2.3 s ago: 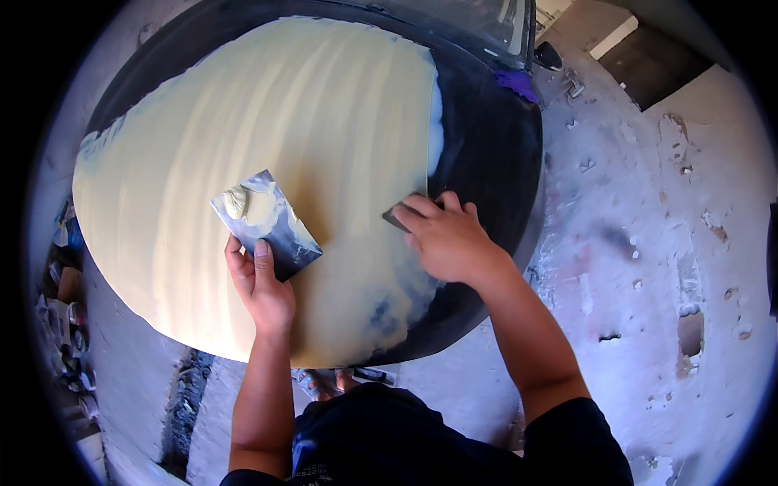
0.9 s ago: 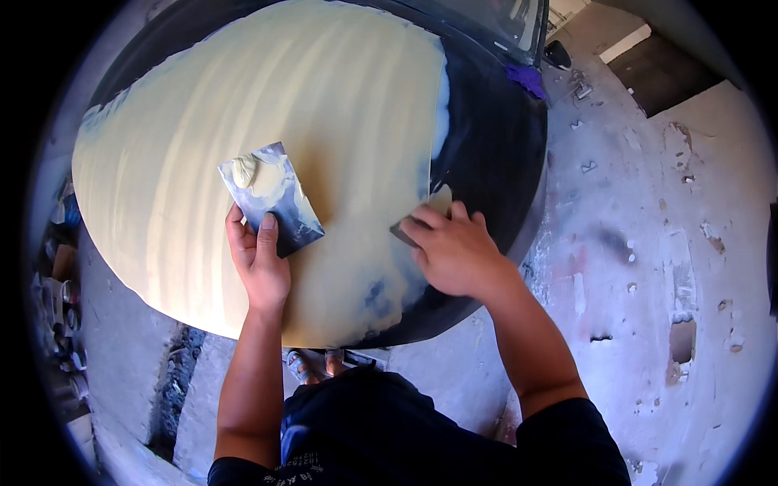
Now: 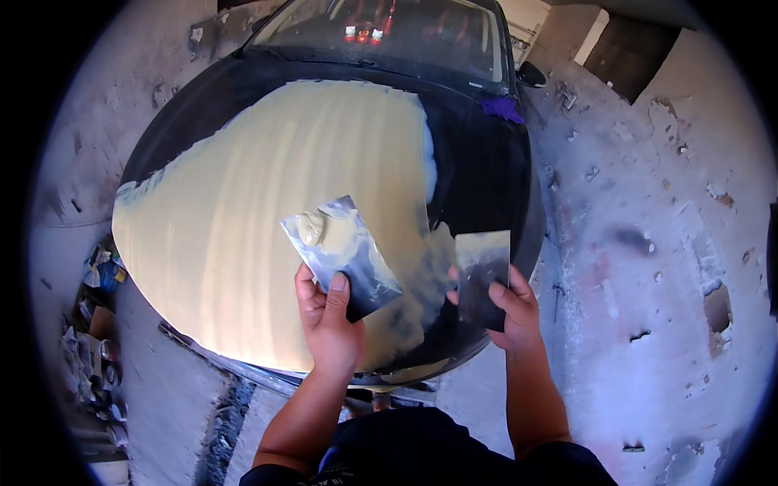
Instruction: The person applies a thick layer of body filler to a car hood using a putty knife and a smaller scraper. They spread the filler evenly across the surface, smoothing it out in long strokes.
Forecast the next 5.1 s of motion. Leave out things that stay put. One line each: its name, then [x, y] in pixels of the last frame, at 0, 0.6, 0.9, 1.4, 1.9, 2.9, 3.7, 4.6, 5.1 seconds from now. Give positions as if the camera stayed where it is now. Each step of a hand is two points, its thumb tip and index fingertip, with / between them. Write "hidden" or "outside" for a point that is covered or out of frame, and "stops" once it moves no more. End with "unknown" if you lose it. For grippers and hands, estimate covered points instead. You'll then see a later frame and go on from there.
wide shiny metal putty knife: [340, 258] [417, 293] [386, 299] [392, 262] [333, 179] [312, 183] [317, 177] [325, 171] [325, 171]
small dark scraper: [483, 278] [444, 284] [443, 290] [467, 233] [484, 183] [431, 98] [443, 119] [428, 170] [429, 207]
left hand: [338, 278]/[321, 251] [396, 314]/[414, 282] [369, 300]/[380, 270] [381, 277]/[380, 240] [328, 193]/[314, 168] [304, 190]/[294, 177] [309, 180]/[300, 170] [316, 173]/[311, 164] [315, 173]/[311, 162]
right hand: [491, 289]/[474, 262] [456, 289]/[456, 268] [472, 319]/[458, 295] [470, 272]/[465, 235] [488, 207]/[482, 173] [429, 101]/[435, 98] [436, 121]/[437, 120] [437, 182]/[430, 172] [438, 218]/[432, 204]

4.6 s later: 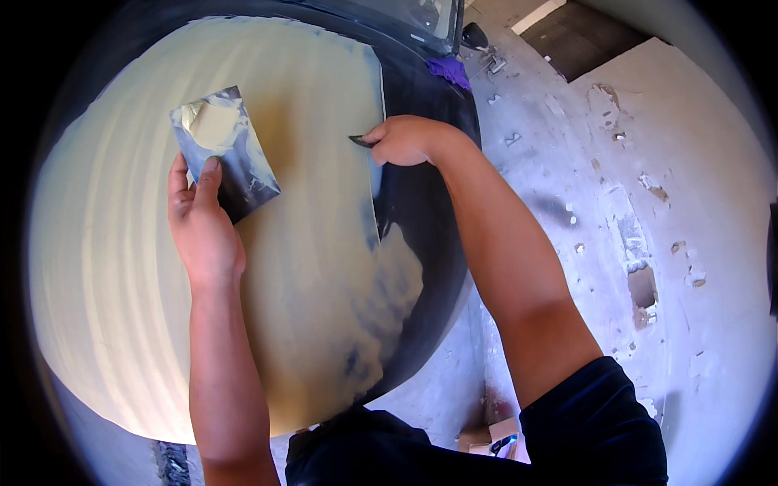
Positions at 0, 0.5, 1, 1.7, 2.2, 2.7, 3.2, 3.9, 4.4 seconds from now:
wide shiny metal putty knife: [225, 153] [224, 153] [224, 152] [270, 166] [239, 174] [209, 186] [210, 183] [213, 170] [219, 171]
small dark scraper: [367, 142] [371, 196] [377, 247] [321, 208] [417, 100] [378, 53] [356, 52] [344, 132] [372, 223]
left hand: [210, 159]/[203, 141] [209, 160]/[203, 138] [210, 162]/[204, 136] [269, 193]/[260, 148] [235, 196]/[215, 159] [205, 220]/[178, 177] [204, 217]/[180, 175] [205, 199]/[187, 158] [210, 195]/[193, 155]
right hand: [381, 161]/[367, 144] [387, 214]/[373, 190] [394, 276]/[375, 241] [335, 254]/[315, 201] [418, 114]/[417, 92] [377, 48]/[379, 50] [356, 59]/[357, 58] [361, 147]/[342, 131] [397, 243]/[374, 208]

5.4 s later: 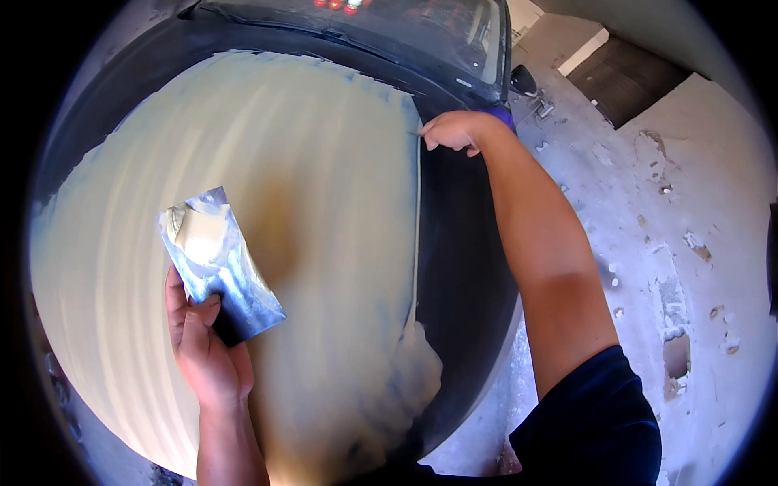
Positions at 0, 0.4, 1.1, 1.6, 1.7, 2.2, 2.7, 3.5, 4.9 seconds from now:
wide shiny metal putty knife: [220, 266] [237, 260] [238, 257] [232, 253] [232, 254] [225, 255] [228, 253] [224, 255] [346, 305]
small dark scraper: [423, 135] [420, 207] [431, 326] [400, 326] [411, 341] [382, 292] [416, 308] [375, 317] [416, 380]
left hand: [209, 307]/[191, 248] [224, 295]/[210, 238] [225, 284]/[214, 233] [218, 280]/[209, 233] [221, 282]/[209, 233] [214, 284]/[201, 232] [217, 282]/[205, 232] [211, 283]/[200, 232] [338, 352]/[323, 282]
right hand: [435, 147]/[425, 136] [434, 229]/[425, 212] [455, 352]/[427, 316] [425, 355]/[394, 324] [436, 368]/[407, 338] [408, 318]/[386, 281] [446, 334]/[417, 297] [407, 341]/[379, 307] [427, 405]/[412, 392]

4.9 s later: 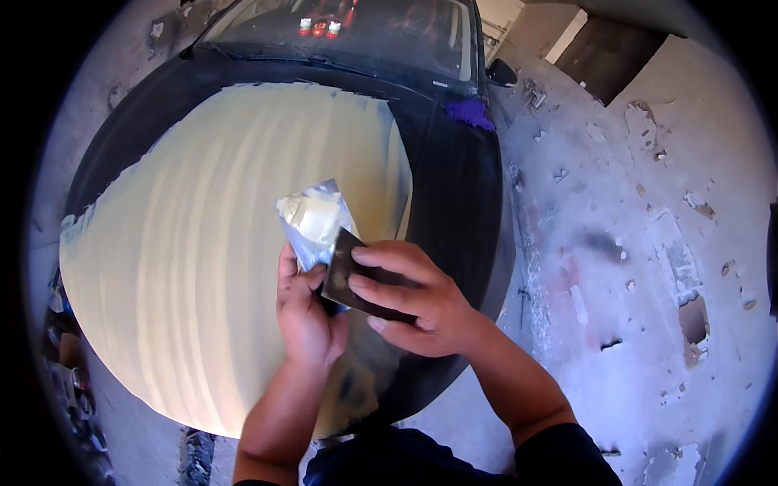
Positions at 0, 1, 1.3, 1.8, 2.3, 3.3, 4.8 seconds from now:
wide shiny metal putty knife: [321, 239] [264, 238] [270, 229] [267, 228] [260, 229] [270, 228] [416, 277]
small dark scraper: [363, 279] [384, 129] [387, 196] [404, 261] [431, 204] [406, 266] [455, 314]
left hand: [314, 270]/[307, 227] [258, 260]/[241, 230] [262, 250]/[248, 220] [258, 246]/[246, 218] [253, 248]/[237, 219] [260, 244]/[248, 214] [407, 295]/[402, 254]
right hand: [382, 312]/[354, 279] [391, 136]/[383, 134] [403, 209]/[388, 192] [430, 278]/[404, 253] [448, 221]/[428, 195] [422, 294]/[406, 266] [464, 306]/[447, 297]

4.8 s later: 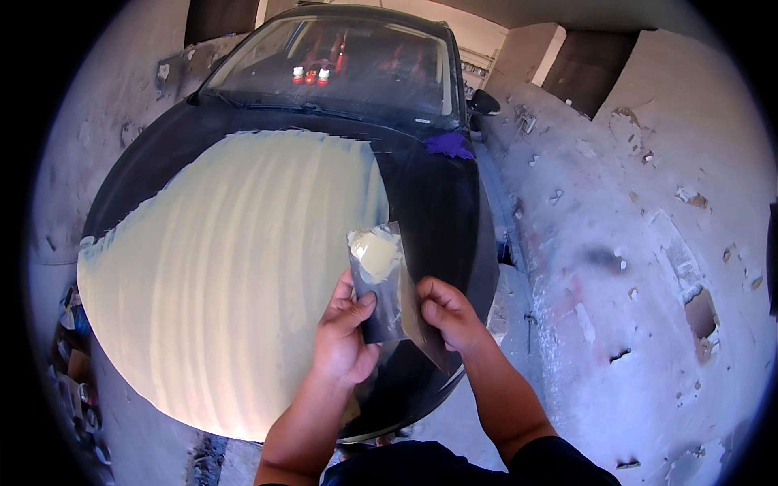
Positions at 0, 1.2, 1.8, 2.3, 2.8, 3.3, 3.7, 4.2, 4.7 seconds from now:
wide shiny metal putty knife: [379, 282] [369, 369] [302, 338] [270, 347] stops
small dark scraper: [421, 316] [440, 353] [456, 293] [387, 265] [398, 283] [400, 300] [371, 273] [388, 252] [390, 266]
left hand: [371, 296]/[369, 264] [349, 373]/[356, 339] [292, 352]/[284, 319] [266, 360]/[253, 338] [266, 363]/[251, 342] unknown
right hand: [426, 307]/[414, 303] [475, 376]/[462, 362] [468, 319]/[450, 285] [411, 279]/[388, 260] [426, 297]/[399, 283] [425, 314]/[397, 299] [391, 286]/[375, 265] [402, 269]/[390, 248] [410, 280]/[392, 259]

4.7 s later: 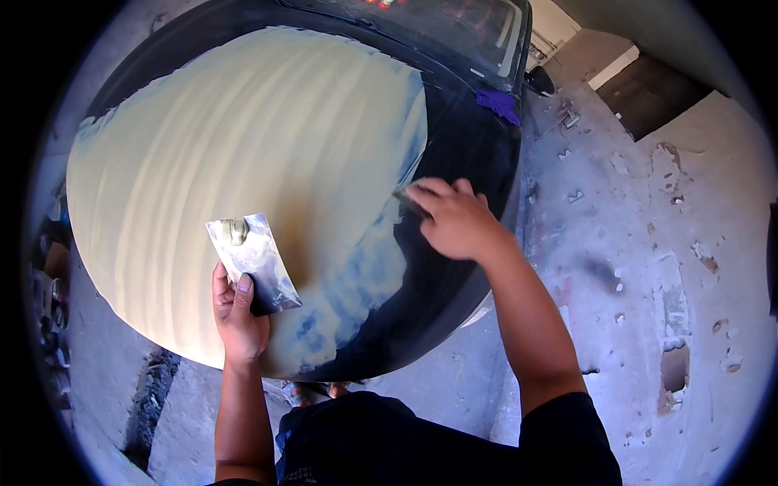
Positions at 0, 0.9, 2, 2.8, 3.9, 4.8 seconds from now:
wide shiny metal putty knife: [253, 264] [250, 266] [232, 275] [215, 296] [215, 289] [221, 277]
small dark scraper: [411, 200] [394, 232] [469, 134] [404, 117] [430, 160] [429, 167]
left hand: [245, 280]/[234, 249] [242, 283]/[230, 252] [227, 293]/[208, 265] [216, 319]/[191, 294] [214, 313]/[192, 288] [220, 302]/[199, 274]
right hand: [429, 223]/[415, 194] [411, 257]/[400, 226] [479, 150]/[471, 128] [418, 124]/[405, 114] [449, 172]/[428, 156] [445, 180]/[429, 160]

